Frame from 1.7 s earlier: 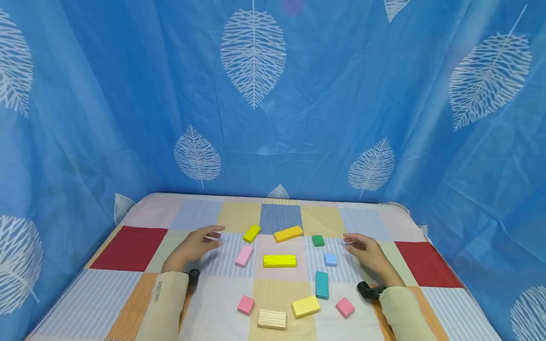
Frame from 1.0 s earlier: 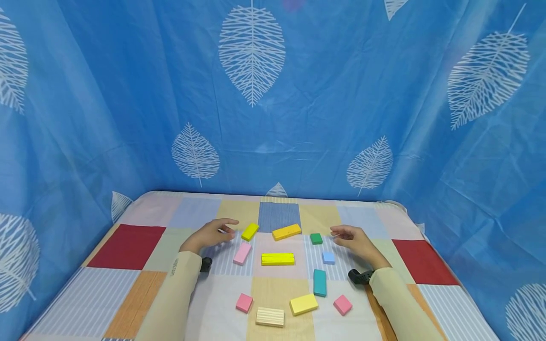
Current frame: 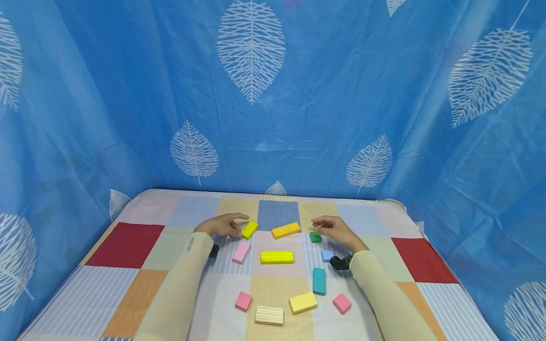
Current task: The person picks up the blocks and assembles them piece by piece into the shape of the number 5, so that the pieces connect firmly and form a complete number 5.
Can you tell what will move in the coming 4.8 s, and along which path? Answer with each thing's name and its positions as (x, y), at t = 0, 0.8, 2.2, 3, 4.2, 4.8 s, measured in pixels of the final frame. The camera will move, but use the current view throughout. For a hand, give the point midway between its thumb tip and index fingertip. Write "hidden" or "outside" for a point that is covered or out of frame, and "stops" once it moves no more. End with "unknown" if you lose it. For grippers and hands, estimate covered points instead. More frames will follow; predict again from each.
short bright yellow block: (249, 229) (250, 229) (250, 229) (251, 229) (259, 230) (263, 229)
left hand: (245, 229) (249, 231) (248, 230) (249, 231) (255, 232) (260, 232)
right hand: (315, 227) (302, 225) (296, 229) stops

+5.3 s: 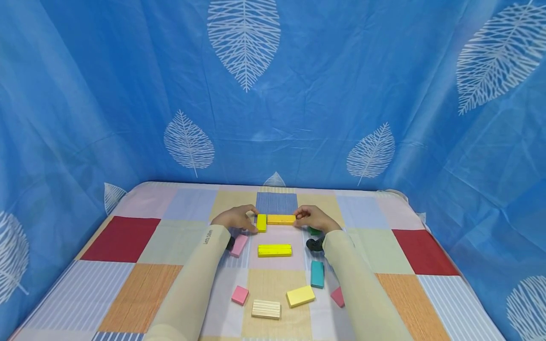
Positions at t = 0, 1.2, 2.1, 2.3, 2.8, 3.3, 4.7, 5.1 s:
small green block: (314, 231) (314, 231) (314, 231) (315, 230) (312, 228) (310, 226) (301, 220) (300, 221)
right hand: (295, 222) (301, 217) (319, 226) (321, 230) (319, 230) (317, 228) (307, 221) (306, 221)

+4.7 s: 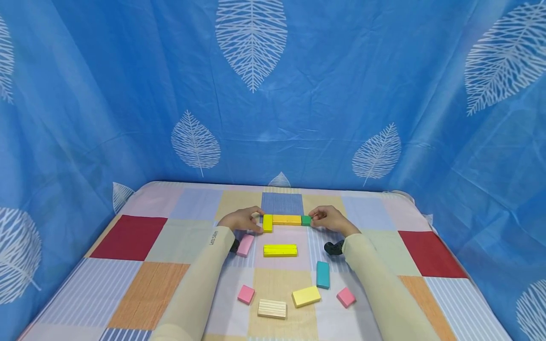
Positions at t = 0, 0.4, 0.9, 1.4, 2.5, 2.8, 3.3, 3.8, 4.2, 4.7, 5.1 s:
left hand: (265, 224) (265, 224) (265, 224) (265, 222) (249, 222) (245, 229) (245, 238) (243, 246) stops
right hand: (312, 221) (311, 221) (312, 221) (312, 219) (309, 220) (310, 222) (307, 228) (299, 246) (298, 251) stops

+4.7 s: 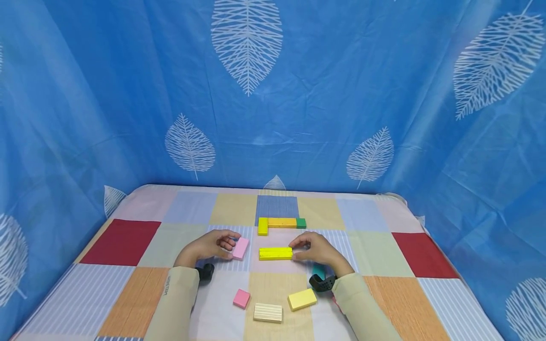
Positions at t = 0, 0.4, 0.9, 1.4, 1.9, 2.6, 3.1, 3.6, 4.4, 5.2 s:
light pink rectangular block: (241, 248) (244, 248) (250, 247) (255, 247) (259, 245) stops
long bright yellow block: (276, 254) (276, 254) (281, 252) (287, 252) (288, 251) (288, 251) (287, 251) (285, 248) stops
left hand: (237, 249) (240, 250) (247, 250) (251, 249) (256, 247) stops
right hand: (293, 254) (293, 254) (298, 253) (303, 252) (304, 252) (304, 252) (304, 251) (302, 247) stops

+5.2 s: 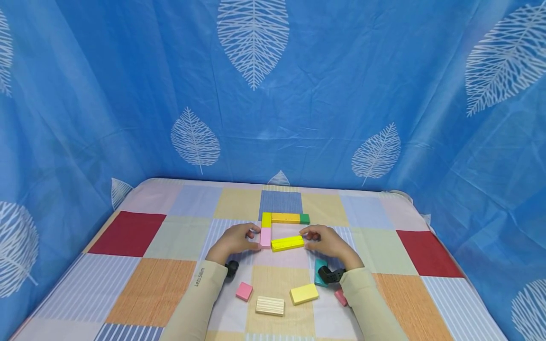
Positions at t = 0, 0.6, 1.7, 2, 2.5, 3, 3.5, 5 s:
small light blue block: hidden hidden (330, 248) (330, 247) (329, 247) (324, 246) (317, 244) (310, 244)
left hand: (261, 242) (259, 240) (254, 268) (251, 280) (244, 294) stops
right hand: (304, 242) (317, 239) (338, 250) (338, 250) (336, 249) (332, 248) (324, 246) (317, 245)

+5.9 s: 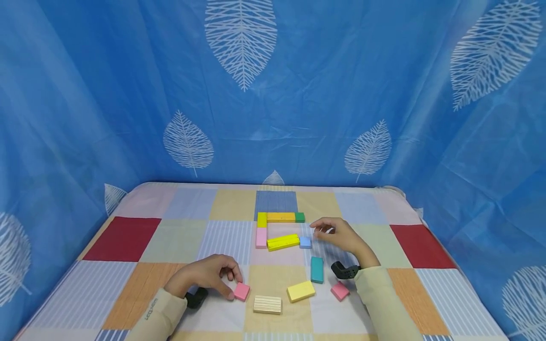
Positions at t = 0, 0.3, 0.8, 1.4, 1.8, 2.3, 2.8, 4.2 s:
teal rectangular block: (317, 270) (317, 270) (317, 270) (317, 270) (317, 269) (315, 267) (312, 264) (307, 258)
right hand: (315, 231) (318, 231) (319, 249) (325, 269) (325, 273) (322, 273) (320, 271) (315, 267)

